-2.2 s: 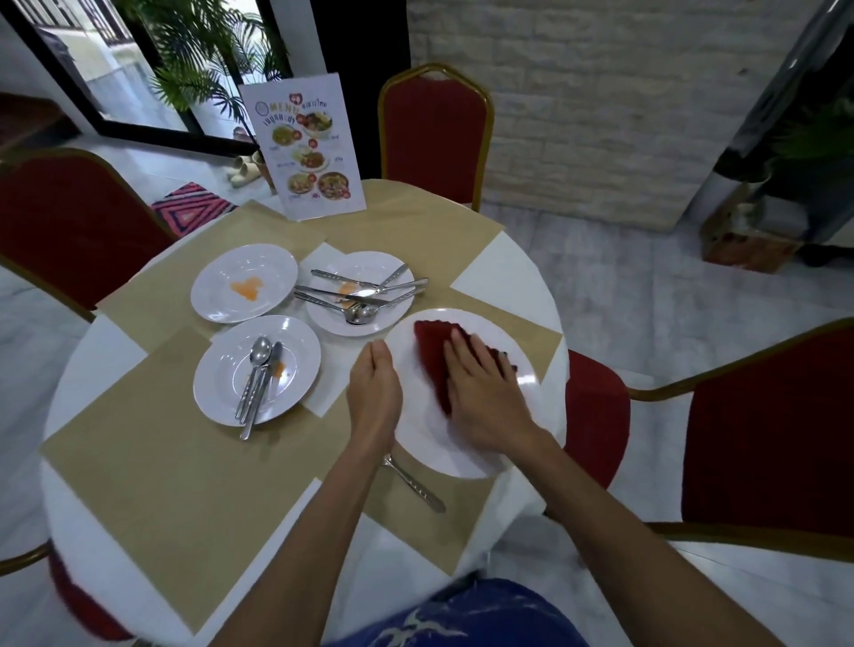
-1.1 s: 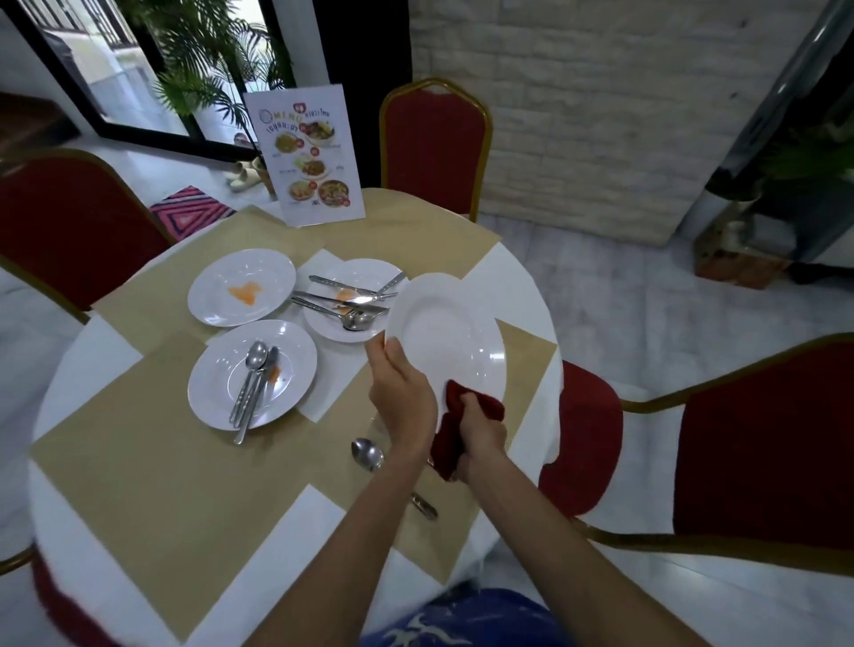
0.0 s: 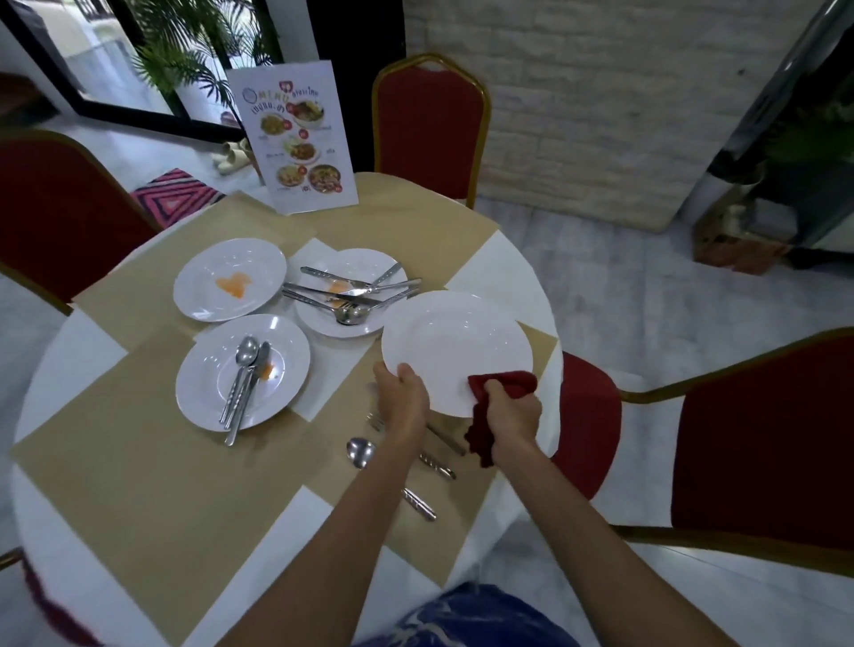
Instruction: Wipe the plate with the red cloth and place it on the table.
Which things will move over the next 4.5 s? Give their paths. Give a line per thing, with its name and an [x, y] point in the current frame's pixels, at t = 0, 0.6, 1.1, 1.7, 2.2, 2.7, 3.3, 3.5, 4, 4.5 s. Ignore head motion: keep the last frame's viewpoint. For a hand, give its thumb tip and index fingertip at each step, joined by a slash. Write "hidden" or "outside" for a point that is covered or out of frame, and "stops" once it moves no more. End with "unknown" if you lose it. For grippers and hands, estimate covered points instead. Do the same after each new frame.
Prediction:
red cloth: [488, 407] [509, 389] [532, 387] [370, 414] [323, 446] [287, 468] [261, 434] [265, 437] [301, 463] [356, 440]
silver table knife: [248, 394] [248, 394] [248, 394] [248, 394] [236, 386] [224, 385] [232, 467] [228, 472] [216, 444] [207, 472]
left hand: [402, 368]/[397, 364] [407, 382]/[410, 378] [400, 374]/[403, 377] [239, 392]/[251, 397] [236, 411]/[222, 407] [212, 404]/[201, 411] [221, 479]/[219, 503] [212, 481]/[213, 502] [197, 480]/[177, 495] [193, 497]/[161, 519]
right hand: [486, 388]/[490, 394] [501, 367]/[513, 375] [535, 361]/[543, 373] [375, 375]/[359, 397] [328, 391]/[306, 424] [309, 404]/[275, 452] [281, 408]/[265, 417] [284, 415]/[270, 426] [331, 443]/[314, 446] [373, 424]/[364, 426]

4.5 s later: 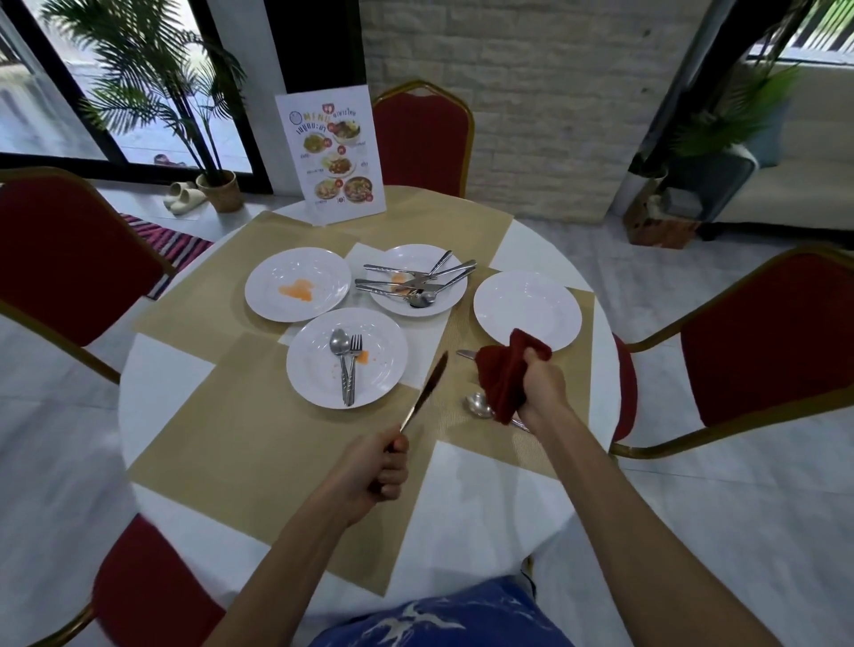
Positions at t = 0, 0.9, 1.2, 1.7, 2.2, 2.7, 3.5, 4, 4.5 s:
red cloth: [506, 372] [414, 452] [413, 474] [402, 462] [430, 480] [447, 449] [342, 442] [316, 452] [316, 451]
silver table knife: [415, 407] [405, 420] [374, 410] [381, 394] [309, 405] [356, 452] [249, 424] [227, 431] [223, 422]
left hand: [402, 434]/[396, 447] [387, 377]/[391, 398] [352, 375]/[362, 399] [389, 395]/[398, 406] [319, 409]/[327, 419] [356, 464]/[358, 483] [264, 436]/[256, 434] [241, 444]/[247, 443] [232, 441]/[245, 445]
right hand: [523, 353]/[508, 361] [403, 409]/[391, 428] [396, 428]/[385, 448] [394, 410]/[376, 428] [417, 438]/[407, 460] [439, 415]/[431, 435] [334, 408]/[324, 427] [313, 417]/[301, 439] [316, 416]/[302, 436]

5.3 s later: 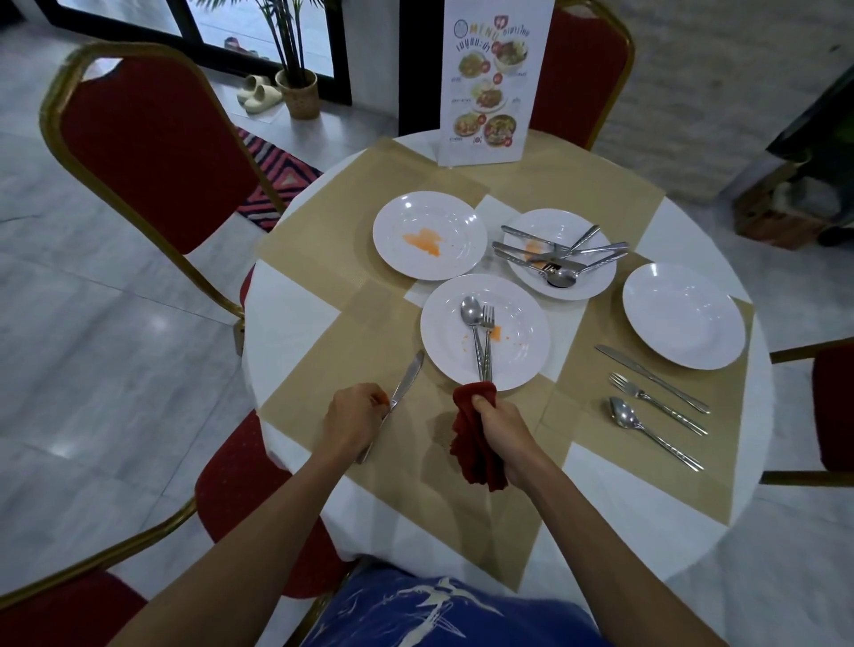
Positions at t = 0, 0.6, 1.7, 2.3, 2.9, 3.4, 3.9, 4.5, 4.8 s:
red cloth: [474, 438] [553, 438] [586, 436] [517, 352] [552, 399] [509, 316] [553, 355] [593, 461] [604, 400]
white plate: [430, 235] [430, 235] [430, 235] [430, 235] [429, 235] [506, 355] [562, 401] [539, 415] [605, 444]
silver table knife: [391, 406] [417, 389] stops
left hand: [382, 406]/[389, 409] [479, 341]/[475, 354] [492, 354]/[469, 356] [432, 271]/[430, 281] [409, 267]/[403, 249] [426, 325]/[441, 326] [492, 352]/[501, 357] [483, 377]/[490, 401] [563, 392]/[574, 417]
right hand: [477, 400]/[459, 417] [556, 395]/[538, 412] [591, 394]/[571, 409] [542, 315]/[515, 324] [560, 351]/[551, 386] [523, 302]/[505, 317] [534, 376]/[541, 337] [608, 501]/[565, 448] [591, 438]/[588, 380]

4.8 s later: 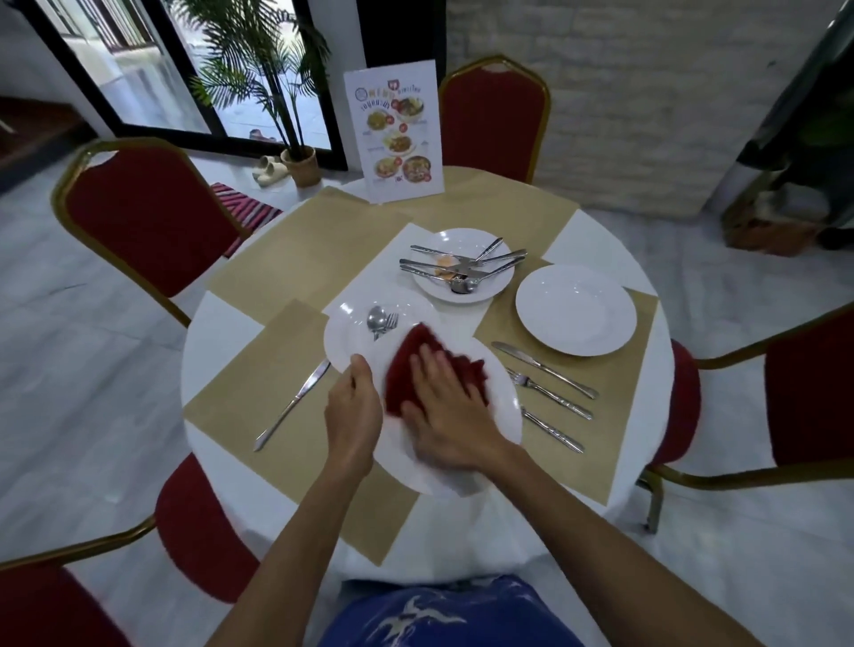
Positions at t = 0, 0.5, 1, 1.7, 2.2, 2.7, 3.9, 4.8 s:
red cloth: [424, 370] [461, 370] [387, 422] [463, 336] [457, 410] [411, 365] [424, 442] [420, 420]
white plate: [440, 414] [429, 389] [395, 381] [441, 412] [416, 364] [399, 447] [361, 456] [357, 431]
left hand: [353, 353]/[380, 379] [347, 327]/[368, 363] [308, 327]/[343, 350] [367, 320]/[391, 335] [348, 348]/[375, 360] [381, 345]/[385, 376] [289, 466]/[296, 460] [283, 434]/[290, 431]
right hand: [406, 401]/[415, 354] [444, 395]/[451, 357] [392, 442]/[371, 410] [457, 361]/[465, 315] [452, 390]/[457, 400] [399, 374]/[424, 358] [413, 427]/[421, 431] [410, 400]/[415, 403]

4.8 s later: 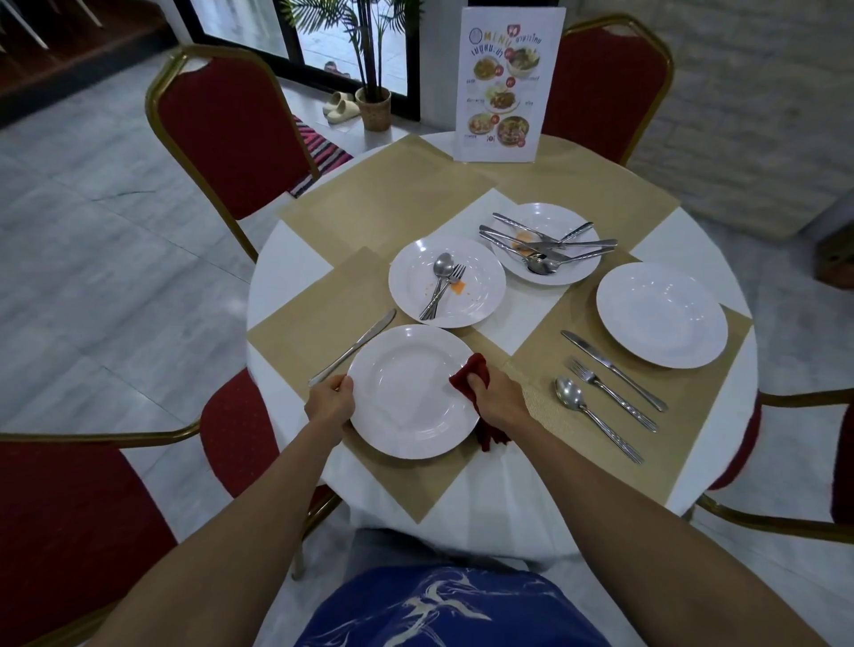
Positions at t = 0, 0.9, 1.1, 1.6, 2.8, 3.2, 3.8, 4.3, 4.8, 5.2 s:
red cloth: [478, 394] [486, 369] [458, 356] [446, 358] [438, 317] [436, 316] [400, 335] [379, 346] [352, 354] [346, 376]
silver fork: [443, 291] [443, 291] [443, 291] [449, 286] [415, 332] [415, 328] [408, 332] [383, 307] [343, 295] [320, 276]
left hand: [344, 378]/[349, 376] [327, 351]/[339, 359] [343, 317]/[344, 329] [427, 298]/[418, 294] [405, 328]/[394, 341] [404, 318]/[394, 331] [388, 242]/[396, 256] [390, 273]/[386, 282] [356, 255]/[358, 266] [339, 281]/[342, 288]
right hand: [473, 372]/[474, 375] [495, 341]/[498, 356] [471, 319]/[469, 340] [474, 324]/[445, 334] [445, 298]/[435, 302] [465, 302]/[433, 297] [406, 301]/[390, 308] [382, 311]/[377, 313] [355, 318]/[353, 318] [341, 342]/[341, 348]

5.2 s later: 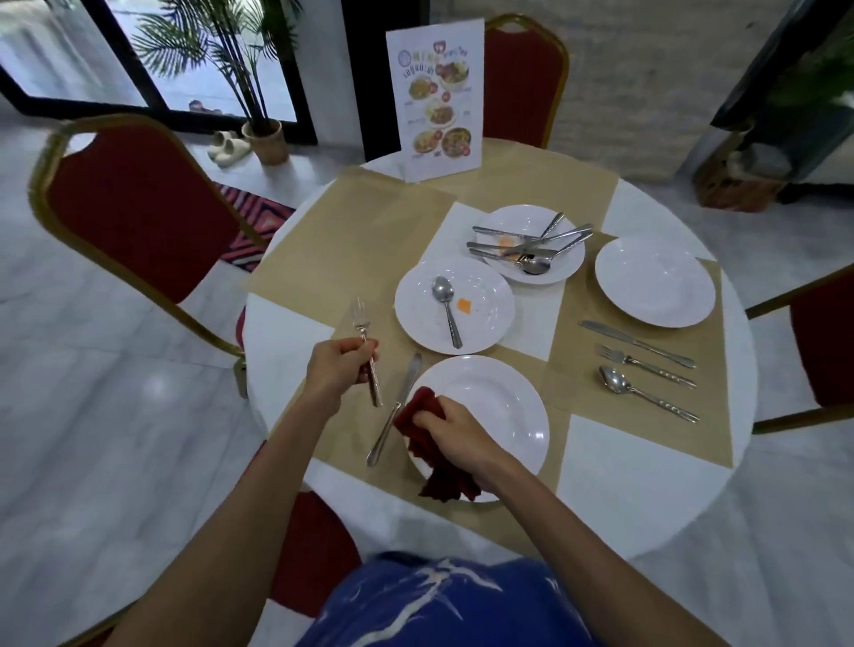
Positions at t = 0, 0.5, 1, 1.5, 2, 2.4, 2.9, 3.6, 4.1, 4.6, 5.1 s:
red cloth: [432, 447] [457, 425] [461, 411] [490, 398] [547, 394] [505, 349] [532, 430] [502, 352] [482, 406] [463, 404] [452, 407]
silver fork: [367, 351] [363, 382] [363, 381] [363, 391] [363, 401] [363, 401] [363, 401] [363, 401] hidden hidden hidden
silver spoon: [448, 310] [448, 310] [448, 310] [448, 310] [454, 308] [509, 368] [466, 374] [505, 352] [490, 407] [468, 397] [435, 371]
left hand: [373, 346]/[377, 352] [373, 394]/[372, 386] [371, 395]/[365, 386] [425, 308]/[419, 325] [453, 325]/[451, 332] [509, 379]/[510, 390] [440, 351]/[439, 365] [488, 386]/[492, 404] [454, 325]/[452, 338] [429, 339]/[423, 364] [403, 339]/[405, 357]
right hand: [415, 414]/[412, 419] [447, 395]/[443, 406] [451, 380]/[445, 392] [490, 359]/[473, 373] [570, 347]/[527, 361] [524, 324]/[501, 331] [505, 415]/[497, 411] [512, 330]/[498, 332] [475, 372]/[461, 384] [454, 375]/[447, 382] [440, 378]/[433, 384]

